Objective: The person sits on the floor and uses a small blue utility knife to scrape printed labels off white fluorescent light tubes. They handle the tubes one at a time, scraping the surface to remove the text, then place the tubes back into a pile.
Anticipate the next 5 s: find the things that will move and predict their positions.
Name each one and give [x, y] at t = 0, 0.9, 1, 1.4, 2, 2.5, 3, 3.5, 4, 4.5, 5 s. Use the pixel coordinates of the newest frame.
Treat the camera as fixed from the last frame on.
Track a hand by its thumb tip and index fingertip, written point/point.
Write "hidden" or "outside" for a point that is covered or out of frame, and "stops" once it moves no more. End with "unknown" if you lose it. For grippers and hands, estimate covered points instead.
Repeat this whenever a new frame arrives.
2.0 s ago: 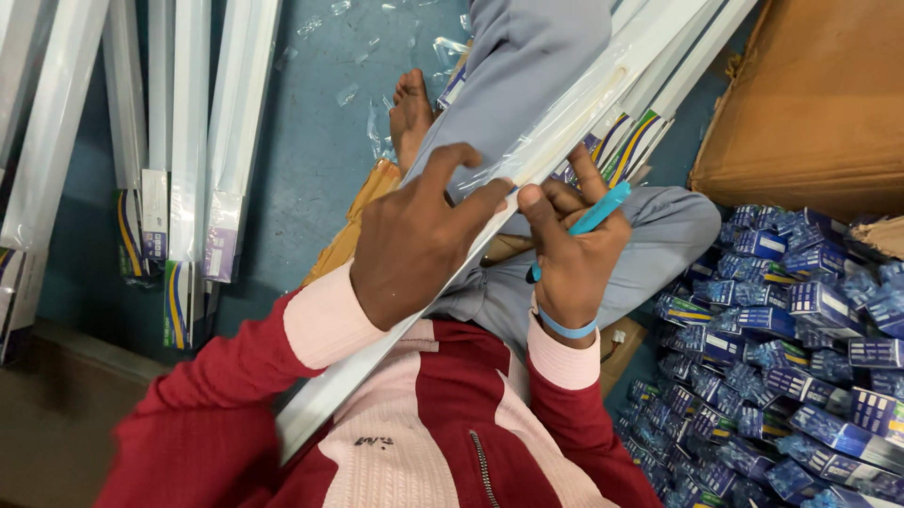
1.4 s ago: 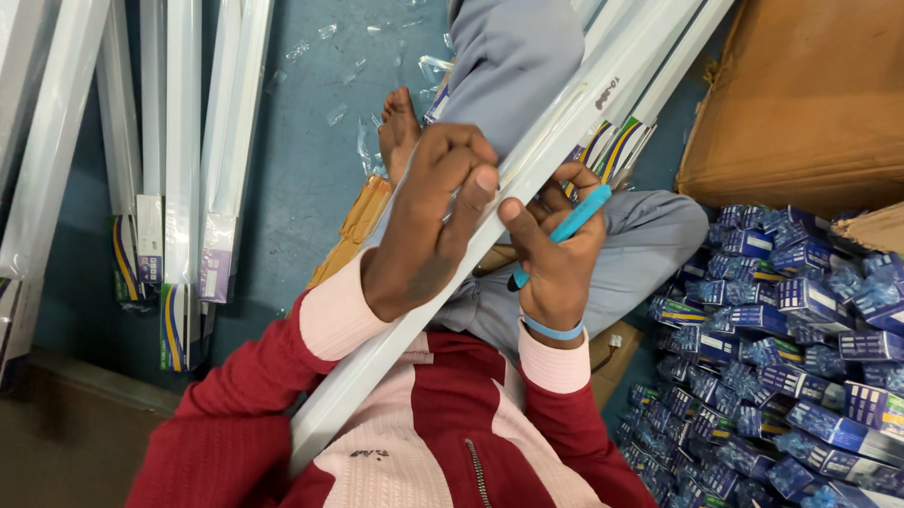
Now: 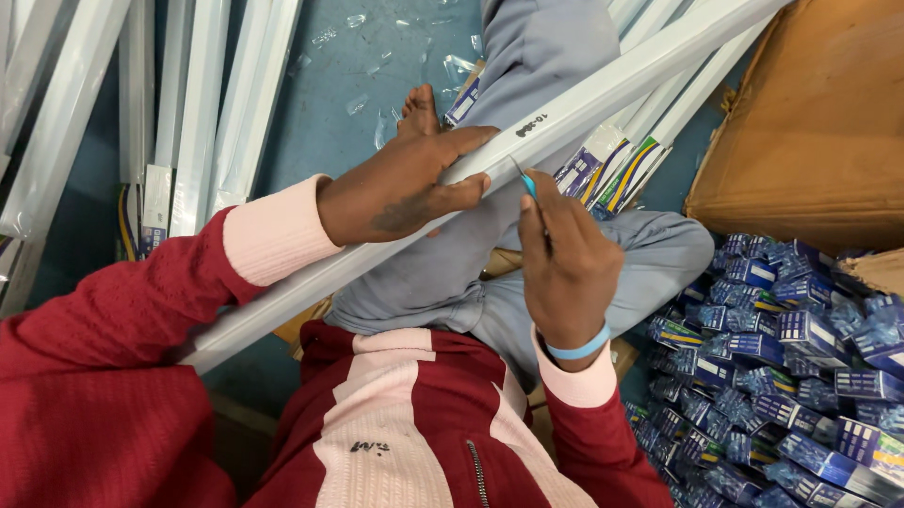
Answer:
small blue utility knife: [531, 188] [591, 166] [589, 162] [582, 175] [582, 170] [650, 130] [588, 182] [637, 159] [618, 207] [634, 271] [634, 238]
white light tube with green-striped end sleeve: [494, 158] [527, 160] [527, 159] [519, 154] [496, 159] [498, 162] [511, 160] [511, 160] [528, 164] [562, 169] [661, 160]
left hand: [480, 188]/[500, 134] [480, 188]/[505, 147] [482, 185]/[505, 148] [479, 183]/[495, 159] [480, 188]/[507, 142] [480, 191]/[497, 138] [479, 190]/[507, 147] [479, 193]/[500, 142] [486, 197]/[512, 157] [529, 210]/[553, 155] [560, 224]/[576, 149]
right hand: [528, 200]/[537, 171] [585, 171]/[596, 147] [583, 167]/[593, 144] [575, 179]/[587, 153] [566, 170]/[542, 161] [622, 127]/[609, 128] [570, 184]/[563, 178] [609, 149]/[598, 157] [555, 178]/[599, 143] [601, 214]/[598, 218] [585, 188]/[607, 186]

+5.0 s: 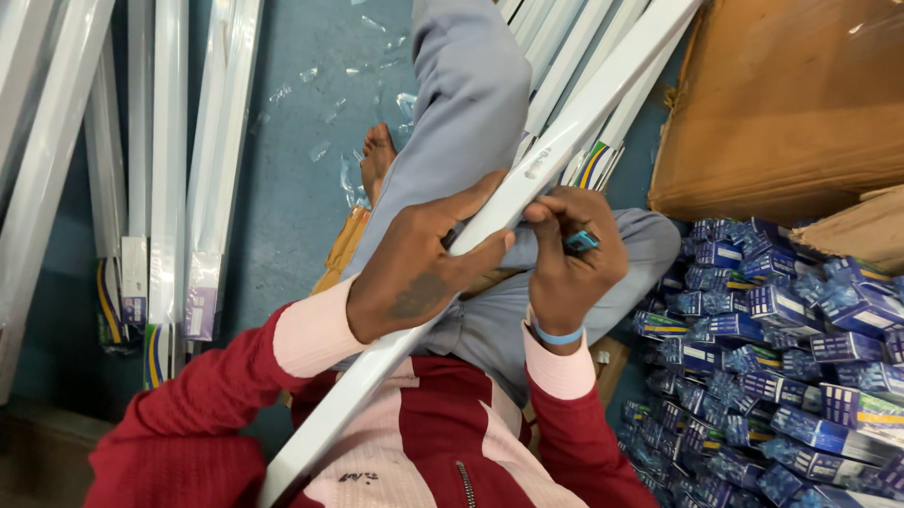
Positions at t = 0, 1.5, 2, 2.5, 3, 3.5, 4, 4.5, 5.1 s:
small blue utility knife: [581, 241] [651, 129] [627, 95] [656, 65] [610, 129] [633, 146] outside [665, 174] [572, 205]
white light tube with green-striped end sleeve: [511, 200] hidden [668, 31] [668, 4] [666, 4] [666, 4] hidden hidden hidden
white light tube with purple end sleeve: [230, 120] [230, 120] [230, 120] [230, 120] [249, 58] [232, 95] outside [559, 85] [504, 144]
left hand: [506, 240]/[511, 168] [549, 281]/[560, 180] [533, 314]/[533, 248] [252, 205]/[214, 180] [252, 241]/[210, 221] [286, 279]/[286, 262] [336, 331]/[331, 268] [464, 133]/[513, 195] [471, 260]/[489, 168]
right hand: [527, 201]/[547, 197] [596, 128]/[627, 82] [597, 87]/[646, 80] [612, 63]/[632, 63] [586, 123]/[602, 121] [584, 123]/[588, 110] outside [617, 136]/[613, 99] [535, 197]/[538, 167]

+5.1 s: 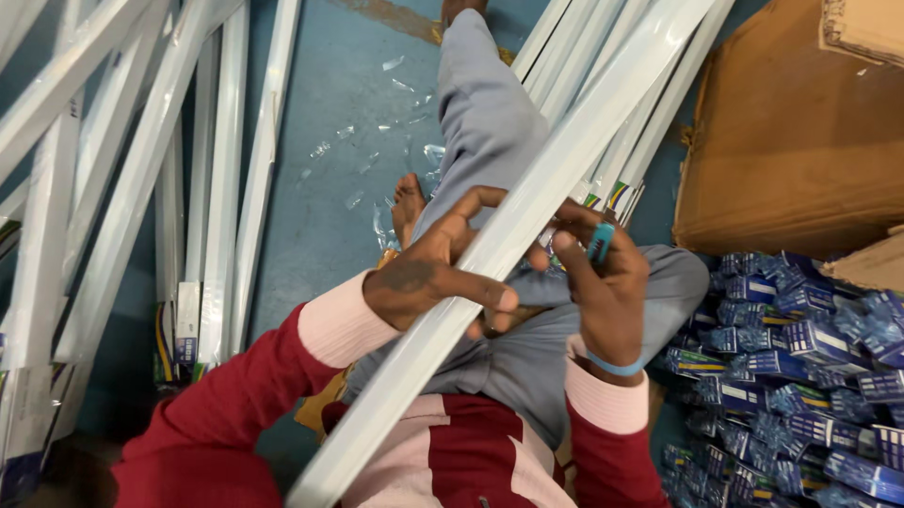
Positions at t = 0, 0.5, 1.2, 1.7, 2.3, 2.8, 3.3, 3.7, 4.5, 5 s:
small blue utility knife: [600, 244] [602, 280] [567, 276] [560, 277] [598, 247] [602, 244] [611, 257] [598, 266] [600, 250] [650, 228]
white light tube with purple end sleeve: [537, 198] [535, 207] [529, 225] [532, 229] [554, 215] [551, 218] [548, 219] [535, 229] [539, 228] [543, 231]
left hand: [507, 298]/[521, 212] [503, 279]/[492, 221] [506, 279]/[516, 225] [518, 285]/[523, 224] [521, 288]/[527, 232] stops
right hand: [565, 237]/[567, 209] [594, 288]/[592, 265] [564, 277]/[578, 255] [556, 280]/[570, 261] [595, 252]/[612, 232] [599, 247]/[616, 227] [607, 258]/[623, 237] [573, 268]/[569, 260] [577, 241]/[573, 251] [622, 227]/[617, 229]

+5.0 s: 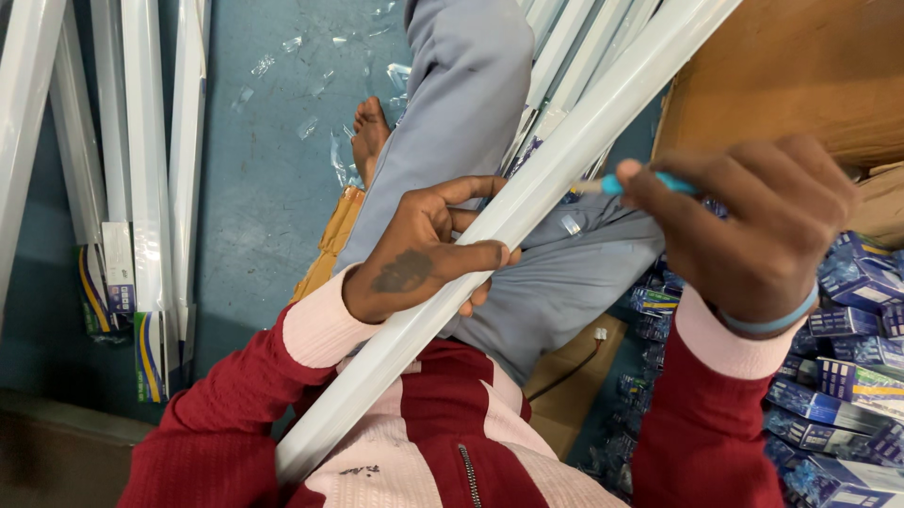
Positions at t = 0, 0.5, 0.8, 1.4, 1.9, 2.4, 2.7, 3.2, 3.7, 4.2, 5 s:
small blue utility knife: [661, 183] [606, 227] [665, 179] [580, 231] [567, 233] [639, 299] [693, 238] [611, 213] [622, 199] [596, 157] [600, 141]
white light tube with purple end sleeve: [537, 186] [537, 189] [538, 187] [533, 185] [541, 182] [532, 178] [515, 175] [507, 186] [485, 170] [489, 182] [507, 194]
left hand: [503, 255]/[511, 188] [500, 252]/[510, 186] [502, 254]/[510, 190] [508, 249]/[513, 191] [509, 247]/[519, 193] [507, 236]/[520, 181] [497, 192]/[515, 138] [478, 282]/[479, 173] [482, 229]/[464, 156] [474, 239]/[469, 166] [494, 257]/[475, 188]
right hand: [627, 181]/[622, 184] [586, 217]/[577, 219] [641, 162]/[625, 173] [549, 194]/[568, 189] [543, 209]/[565, 193] [609, 239]/[609, 243] [648, 200]/[671, 188] [571, 199]/[577, 150] [599, 195]/[609, 164] [603, 152]/[573, 128] [592, 148]/[623, 111]

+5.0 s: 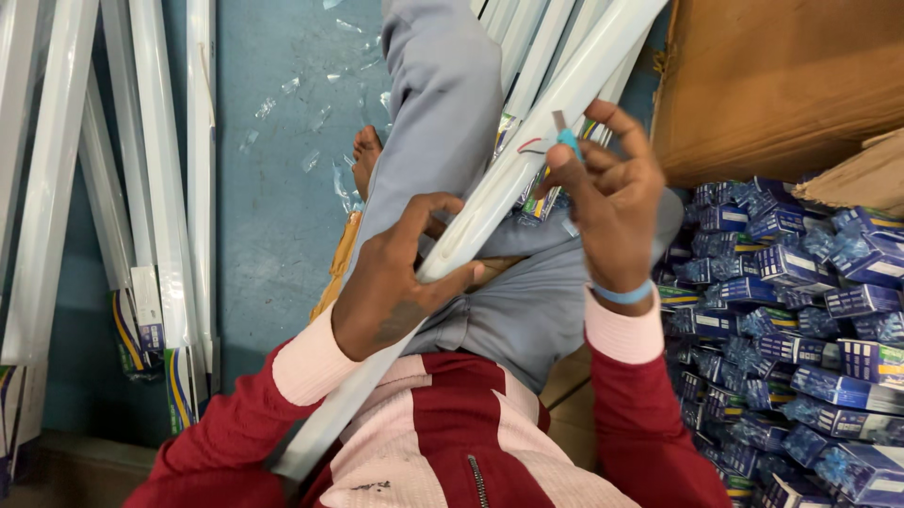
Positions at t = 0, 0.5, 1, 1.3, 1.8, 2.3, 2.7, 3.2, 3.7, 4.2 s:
small blue utility knife: [571, 145] [576, 185] [575, 189] [579, 186] [574, 192] [572, 194] [463, 256] outside [514, 290] [681, 125]
white light tube with purple end sleeve: [487, 205] [482, 214] [489, 213] [495, 215] [487, 220] [491, 214] [466, 182] [476, 128] [497, 71] [696, 30]
white light tube with green-striped end sleeve: [168, 176] [168, 176] [168, 176] [168, 176] [168, 176] [168, 176] [168, 176] [168, 176] [168, 176] [152, 113]
left hand: [481, 265]/[457, 201] [518, 175]/[515, 134] [513, 174]/[495, 153] [504, 160]/[509, 134] [508, 182]/[504, 153] [500, 206]/[499, 179] [457, 95]/[456, 83] [446, 262]/[429, 188] [569, 16]/outside [214, 210]/[159, 190]
right hand: [562, 153]/[590, 115] [533, 165]/[525, 150] [523, 178]/[517, 156] [526, 178]/[518, 152] [523, 182]/[516, 154] [523, 181]/[515, 159] [415, 273]/[436, 192] outside [429, 282]/[515, 176] [627, 111]/[661, 70]

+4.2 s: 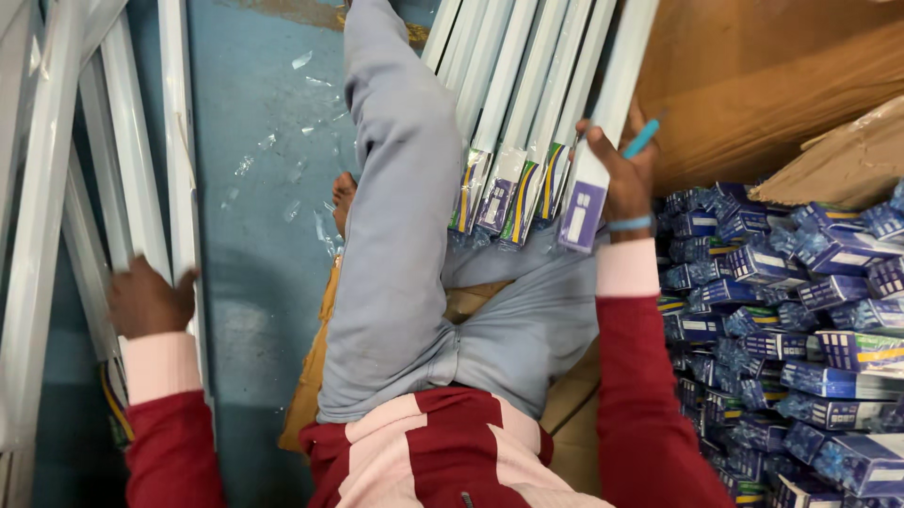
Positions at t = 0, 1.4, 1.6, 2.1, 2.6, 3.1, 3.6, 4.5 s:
small blue utility knife: [638, 140] [612, 156] [614, 160] [550, 128] [500, 38] [688, 97] [565, 226] [486, 240]
white light tube with purple end sleeve: [621, 71] [556, 36] stops
white light tube with green-striped end sleeve: [137, 183] [188, 206] [220, 196] [314, 163] [357, 147] [535, 192] [470, 215] [340, 244]
white light tube with blue end sleeve: [181, 162] [166, 229] [189, 229] [214, 196] stops
left hand: [204, 268]/[148, 255] [240, 324]/[241, 305] [263, 350]/[263, 336] [311, 399]/[313, 360] [288, 467]/[337, 443] [353, 481]/[384, 467] [468, 312]/[451, 212] [399, 225]/[413, 161]
right hand: [586, 133]/[613, 92] [578, 147]/[582, 150] [573, 148]/[575, 143] [492, 116]/[485, 107] [442, 37]/[457, 24] [681, 89]/[611, 32] [497, 206]/[537, 196] [473, 240]/[475, 210]

